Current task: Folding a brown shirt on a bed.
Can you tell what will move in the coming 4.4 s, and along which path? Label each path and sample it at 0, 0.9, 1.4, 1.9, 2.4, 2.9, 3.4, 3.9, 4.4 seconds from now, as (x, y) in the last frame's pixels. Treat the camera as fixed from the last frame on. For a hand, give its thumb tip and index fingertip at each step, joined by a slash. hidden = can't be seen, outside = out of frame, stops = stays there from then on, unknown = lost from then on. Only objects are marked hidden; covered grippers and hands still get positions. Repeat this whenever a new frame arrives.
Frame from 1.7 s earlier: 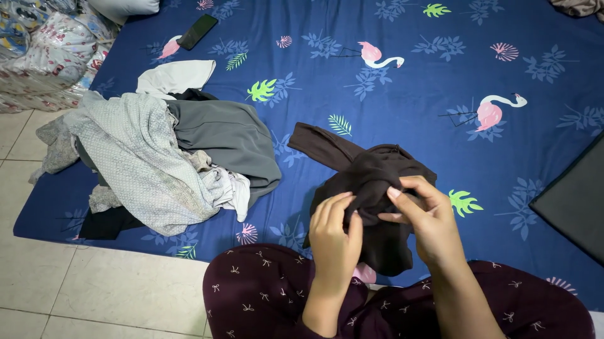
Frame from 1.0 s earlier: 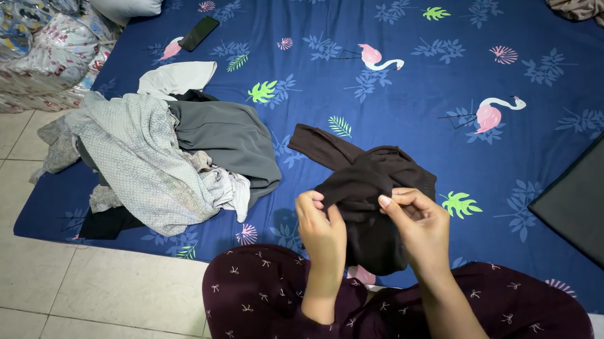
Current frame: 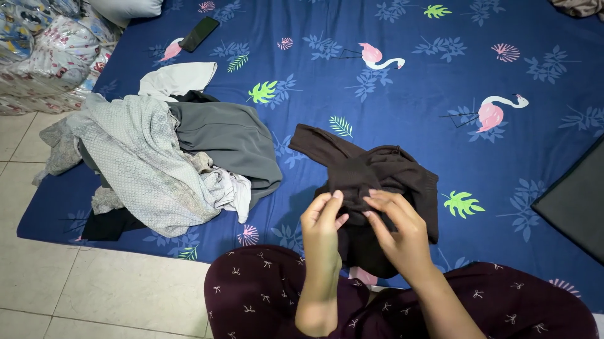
dark brown shirt: (376, 186) (377, 190) (377, 189) (373, 192) (372, 194) (372, 199) stops
left hand: (336, 193)/(344, 199) (320, 181)/(332, 194) (323, 193)/(336, 194) (379, 227)/(360, 194) (350, 221)/(348, 196) (326, 212)/(335, 194) (363, 209)/(358, 198) (327, 202)/(323, 195) (350, 207)/(347, 195)
right hand: (364, 216)/(367, 198) (387, 211)/(378, 199) (363, 225)/(363, 206) (388, 206)/(390, 200) (403, 188)/(404, 190) (421, 173)/(416, 179) (417, 169)/(411, 175) (430, 167)/(407, 171) (412, 178)/(402, 176)

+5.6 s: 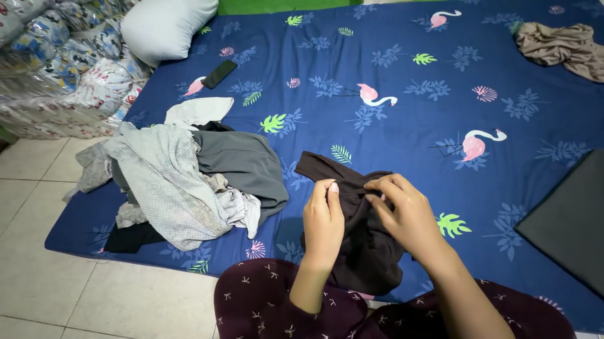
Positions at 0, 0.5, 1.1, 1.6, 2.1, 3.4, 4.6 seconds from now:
left hand: (334, 185)/(335, 184) (366, 207)/(361, 185) (345, 179)/(338, 186) (314, 177)/(322, 197) (354, 188)/(344, 183) (298, 167)/(296, 158) (339, 175)/(330, 171)
right hand: (369, 203)/(367, 189) (394, 172)/(390, 169) (359, 210)/(356, 182) (378, 178)/(383, 178) (373, 166)/(373, 161) (369, 191)/(363, 193) (388, 219)/(399, 206)

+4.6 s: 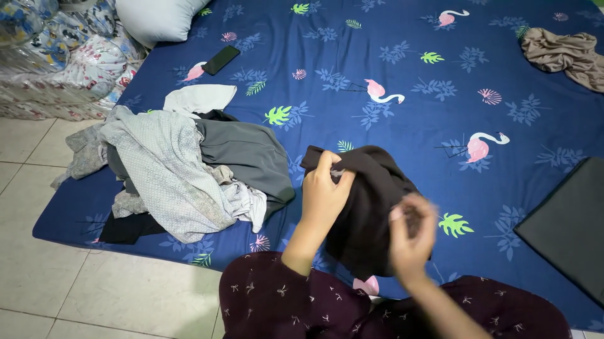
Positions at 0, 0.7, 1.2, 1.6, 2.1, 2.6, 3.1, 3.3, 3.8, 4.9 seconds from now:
dark brown shirt: (368, 205) (378, 177) (380, 182) (371, 193) (377, 171) (384, 156) (379, 160) (376, 169) (370, 181) (380, 172)
left hand: (351, 166)/(341, 162) (341, 141)/(347, 146) (340, 152)/(344, 149) (344, 176)/(328, 162) (348, 185)/(328, 164) (331, 162)/(322, 159) (322, 149)/(319, 144) (311, 167)/(314, 162) (342, 189)/(340, 182) (370, 145)/(367, 145)
right hand: (396, 212)/(408, 200) (379, 176)/(390, 151) (418, 151)/(416, 145) (352, 215)/(363, 182) (415, 155)/(418, 129) (377, 170)/(375, 156) (390, 167)/(392, 162) (395, 179)/(397, 176) (388, 190)/(387, 174) (426, 146)/(415, 143)

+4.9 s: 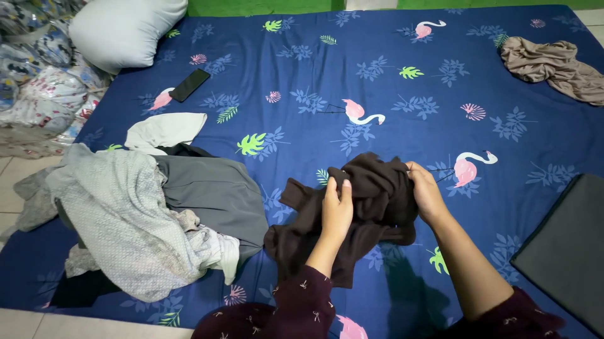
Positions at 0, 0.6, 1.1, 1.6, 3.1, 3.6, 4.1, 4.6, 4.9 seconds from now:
dark brown shirt: (363, 207) (349, 233) (348, 233) (350, 219) (346, 232) (345, 227) (337, 225) (337, 242) (347, 244)
left hand: (349, 181)/(347, 179) (354, 201)/(341, 180) (344, 188)/(342, 177) (370, 221)/(351, 197) (332, 212)/(337, 208) (286, 195)/(297, 193) (251, 198)/(264, 192) (307, 242)/(309, 222) (316, 251)/(319, 230)
right hand: (409, 175)/(397, 173) (373, 220)/(381, 212) (356, 227)/(364, 212) (383, 191)/(385, 194) (385, 214)/(373, 210) (429, 181)/(420, 181) (454, 187)/(451, 191) (395, 204)/(394, 193) (338, 243)/(326, 226)

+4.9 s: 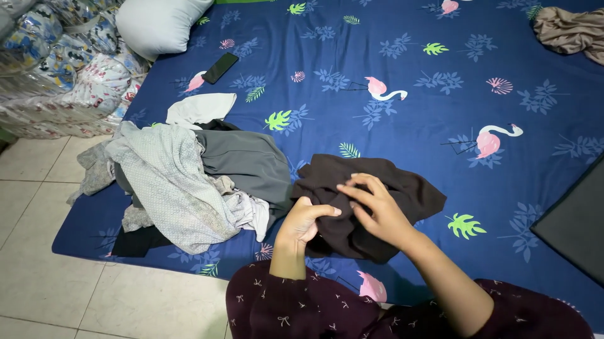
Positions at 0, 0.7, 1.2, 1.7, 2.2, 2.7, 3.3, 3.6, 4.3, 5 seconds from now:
left hand: (335, 212)/(337, 194) (322, 189)/(334, 188) (350, 208)/(349, 198) (340, 185)/(352, 188) (346, 189)/(358, 189) (343, 195)/(345, 199) (353, 194)/(356, 196) (345, 185)/(359, 190) (342, 184)/(354, 186) (367, 185)/(365, 171)
right hand: (355, 204)/(344, 188) (363, 213)/(353, 206) (348, 225)/(373, 169) (367, 196)/(365, 191) (362, 201)/(368, 194) (366, 224)/(371, 190) (384, 207)/(371, 189) (387, 203)/(378, 185) (381, 203)/(373, 186) (391, 180)/(389, 169)

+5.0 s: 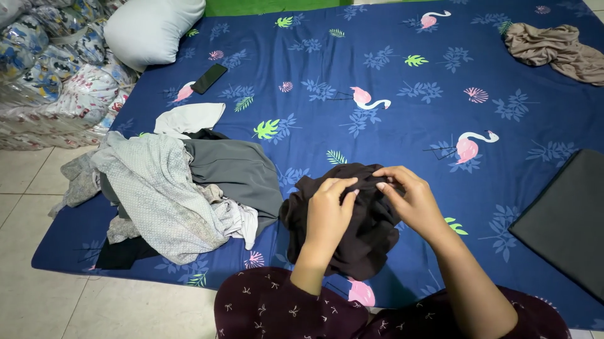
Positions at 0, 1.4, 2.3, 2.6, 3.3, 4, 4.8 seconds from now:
left hand: (356, 191)/(354, 178) (337, 192)/(348, 188) (326, 179)/(325, 189) (322, 182)/(322, 190) (372, 201)/(362, 189) (331, 190)/(330, 190) (350, 183)/(349, 178)
right hand: (379, 186)/(377, 176) (380, 203)/(369, 191) (399, 182)/(395, 183) (425, 169)/(406, 169) (398, 173)/(391, 177) (377, 193)/(375, 186) (411, 176)/(404, 171)

